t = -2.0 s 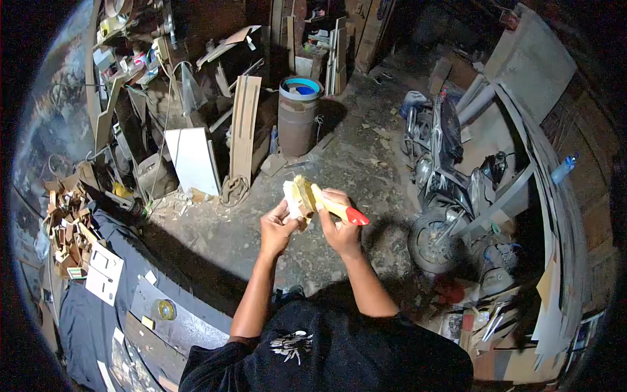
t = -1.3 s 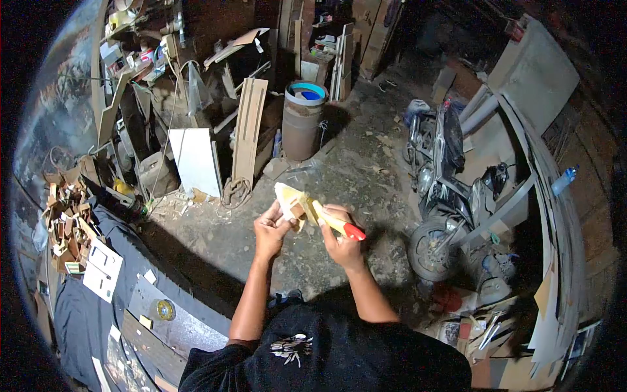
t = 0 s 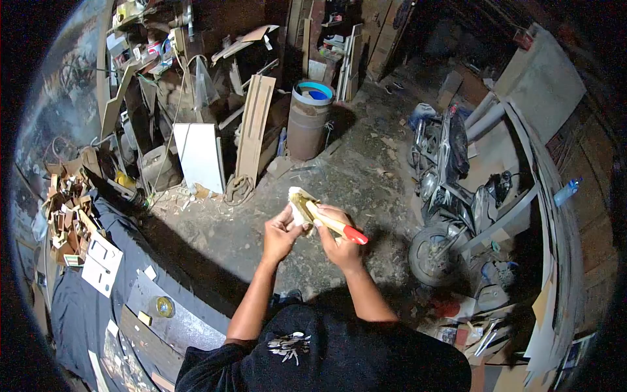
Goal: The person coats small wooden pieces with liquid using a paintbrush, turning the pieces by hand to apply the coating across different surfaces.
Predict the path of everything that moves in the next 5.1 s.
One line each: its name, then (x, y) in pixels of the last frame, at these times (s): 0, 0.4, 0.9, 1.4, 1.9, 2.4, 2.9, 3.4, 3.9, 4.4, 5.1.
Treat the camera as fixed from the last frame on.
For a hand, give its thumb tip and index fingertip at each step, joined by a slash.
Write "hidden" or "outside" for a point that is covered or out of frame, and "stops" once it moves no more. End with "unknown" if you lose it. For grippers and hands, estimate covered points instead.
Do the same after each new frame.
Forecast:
paintbrush with red-tipped handle: (329, 220) (332, 224) (338, 225) (346, 222) (346, 222) (343, 228) (342, 227) (342, 230) (333, 229) (355, 218) (352, 222)
small pale angular wooden piece with brown block: (298, 208) (297, 203) (289, 200) (291, 202) (301, 206) (299, 209) (299, 210) (299, 209) (298, 207) (309, 212) (317, 214)
left hand: (305, 226)/(296, 203) (302, 220)/(294, 198) (293, 219)/(286, 198) (295, 217)/(286, 195) (304, 224)/(299, 201) (303, 226)/(298, 204) (302, 228)/(300, 207) (304, 225)/(298, 206) (302, 225)/(293, 205) (308, 227)/(303, 203) (313, 230)/(310, 205)
right hand: (320, 221)/(321, 211) (327, 229)/(325, 220) (332, 229)/(333, 220) (344, 227)/(344, 219) (347, 225)/(345, 218) (342, 230)/(340, 224) (341, 232)/(338, 224) (341, 233)/(339, 224) (338, 234)/(335, 224) (349, 223)/(351, 212) (357, 227)/(355, 217)

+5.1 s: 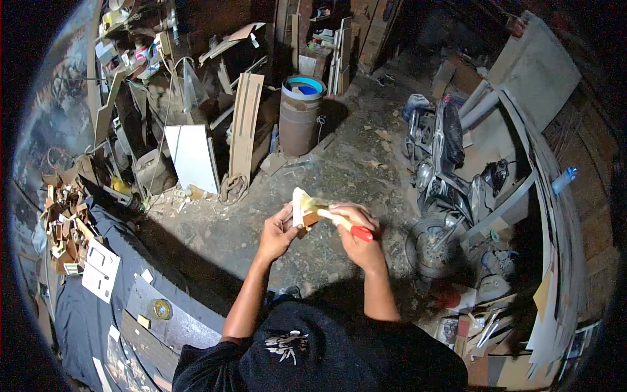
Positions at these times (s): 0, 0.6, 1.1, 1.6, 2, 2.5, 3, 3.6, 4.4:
paintbrush with red-tipped handle: (335, 217) (336, 216) (356, 208) (358, 215) (366, 211) (362, 214) (364, 213) (352, 214) (320, 231)
small pale angular wooden piece with brown block: (303, 210) (303, 210) (304, 206) (308, 212) (313, 214) (308, 211) (295, 207) (295, 203) (285, 201)
left hand: (300, 226)/(296, 201) (304, 228)/(297, 202) (301, 221)/(292, 196) (300, 226)/(296, 202) (302, 229)/(302, 202) (295, 227)/(295, 200) (286, 220)/(285, 197) (288, 215)/(286, 200) (283, 214)/(280, 199)
right hand: (341, 221)/(338, 211) (338, 218)/(337, 212) (351, 212)/(356, 202) (354, 218)/(358, 207) (361, 216)/(366, 205) (354, 218)/(359, 207) (360, 216)/(365, 205) (345, 215)/(352, 205) (322, 240)/(319, 229)

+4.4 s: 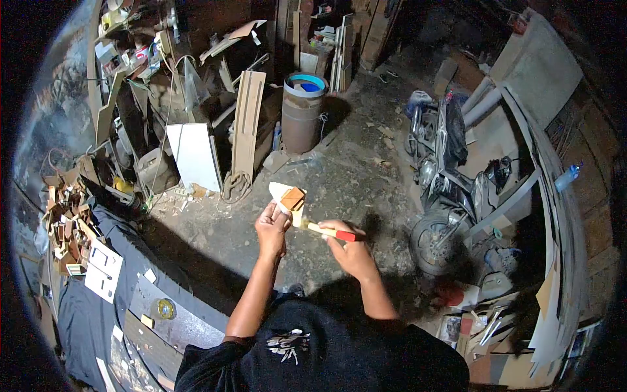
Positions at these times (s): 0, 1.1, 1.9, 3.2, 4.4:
paintbrush with red-tipped handle: (324, 230) (347, 216) (340, 212) (332, 216) (349, 212)
small pale angular wooden piece with brown block: (289, 200) (296, 204) (306, 204) (296, 200) (306, 205)
left hand: (287, 213)/(283, 198) (292, 218)/(288, 199) (304, 222)/(294, 199) (291, 222)/(293, 199) (293, 227)/(294, 204)
right hand: (327, 240)/(324, 229) (340, 218)/(342, 208) (338, 217)/(336, 206) (334, 223)/(335, 211) (342, 216)/(346, 204)

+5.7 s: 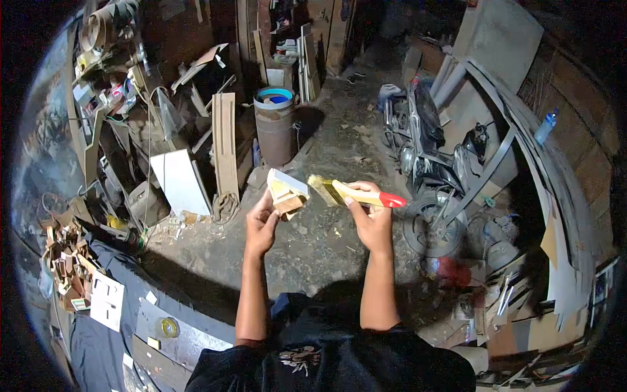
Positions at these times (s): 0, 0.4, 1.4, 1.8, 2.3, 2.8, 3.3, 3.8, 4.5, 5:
paintbrush with red-tipped handle: (355, 194) (321, 161) (197, 137) (178, 166) (159, 217) (129, 266) (111, 251) (89, 243) (99, 311) (141, 353)
small pale angular wooden piece with brown block: (287, 194) (269, 179) (177, 193) (162, 217) (179, 291) (155, 320) (118, 296) (82, 289) stops
left hand: (278, 211)/(272, 185) (264, 193)/(259, 173) (176, 202)/(170, 194) (168, 222)/(156, 220) (180, 295)/(180, 307) (158, 321)/(159, 334) (119, 297)/(120, 310) (87, 284)/(83, 298) (135, 346)/(140, 357) outside
right hand: (347, 199)/(349, 187) (315, 167)/(314, 158) (197, 146)/(190, 142) (183, 169)/(176, 169) (162, 220)/(158, 219) (131, 269)/(127, 268) (109, 250)/(111, 251) (87, 240)/(89, 242) (99, 312)/(98, 313) (141, 356)/(140, 356)

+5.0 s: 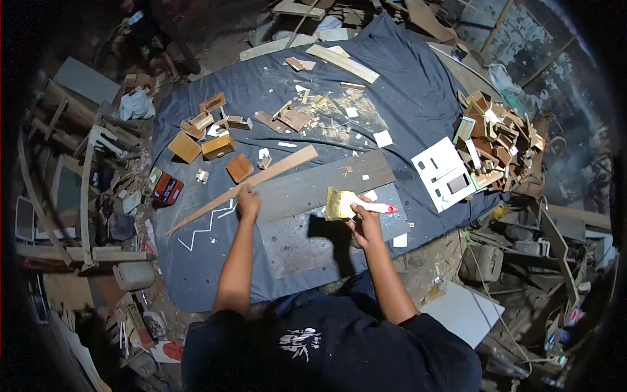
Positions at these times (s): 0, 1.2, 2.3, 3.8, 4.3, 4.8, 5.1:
paintbrush with red-tipped handle: (358, 205) (398, 247) (408, 262) (387, 235) (390, 239) (411, 252) (422, 270)
brown rectangular wooden piece with pegs: (292, 118) (292, 115) (342, 231) stops
small glass jar of yellow liquid: (362, 233) (362, 233) (362, 233) (374, 241) (372, 241) (367, 235) (363, 231)
left hand: (254, 192)/(249, 186) (301, 124)/(280, 103) (339, 250)/(341, 208) (374, 247)/(394, 223) (368, 248)/(387, 224) (361, 246)/(377, 219) (351, 245)/(363, 211)
right hand: (353, 205)/(357, 197) (394, 244)/(403, 241) (403, 260)/(410, 257) (386, 245)/(388, 235) (390, 248)/(393, 239) (404, 256)/(411, 252) (418, 273)/(426, 266)

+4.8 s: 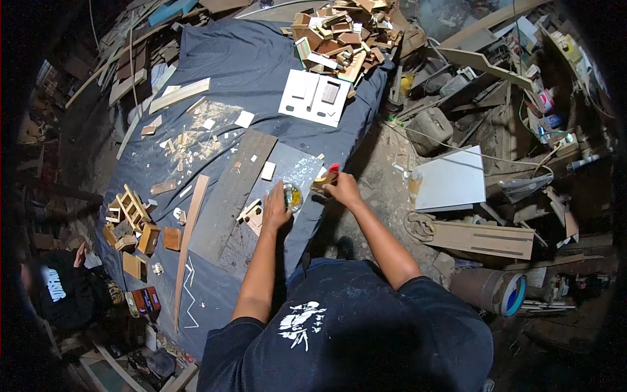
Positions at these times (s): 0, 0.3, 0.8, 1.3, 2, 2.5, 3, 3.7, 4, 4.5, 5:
paintbrush with red-tipped handle: (328, 177) (349, 183) (379, 189) (396, 192) (440, 198) (472, 216) (466, 210) (474, 207) (471, 203) (475, 203) (461, 207)
brown rectangular wooden piece with pegs: (254, 216) (254, 216) (269, 218) (267, 230) (396, 200) (465, 209) (465, 202) (453, 189) (456, 191) (457, 196) (452, 198)
left hand: (291, 210)/(280, 180) (284, 216)/(265, 184) (274, 233)/(244, 201) (263, 233)/(241, 218) (347, 183)/(377, 183) (423, 183)/(441, 192) (431, 175)/(446, 194) (420, 183)/(419, 180) (424, 191)/(425, 182) (422, 200)/(421, 186) (417, 199)/(418, 187)
right hand: (324, 186)/(328, 177) (346, 188)/(349, 177) (375, 192)/(378, 183) (394, 194)/(396, 185) (438, 201)/(441, 190) (470, 217)/(473, 209) (467, 211)/(468, 204) (469, 207)/(476, 200) (464, 202)/(471, 196) (467, 201)/(473, 198) (457, 207)/(463, 202)

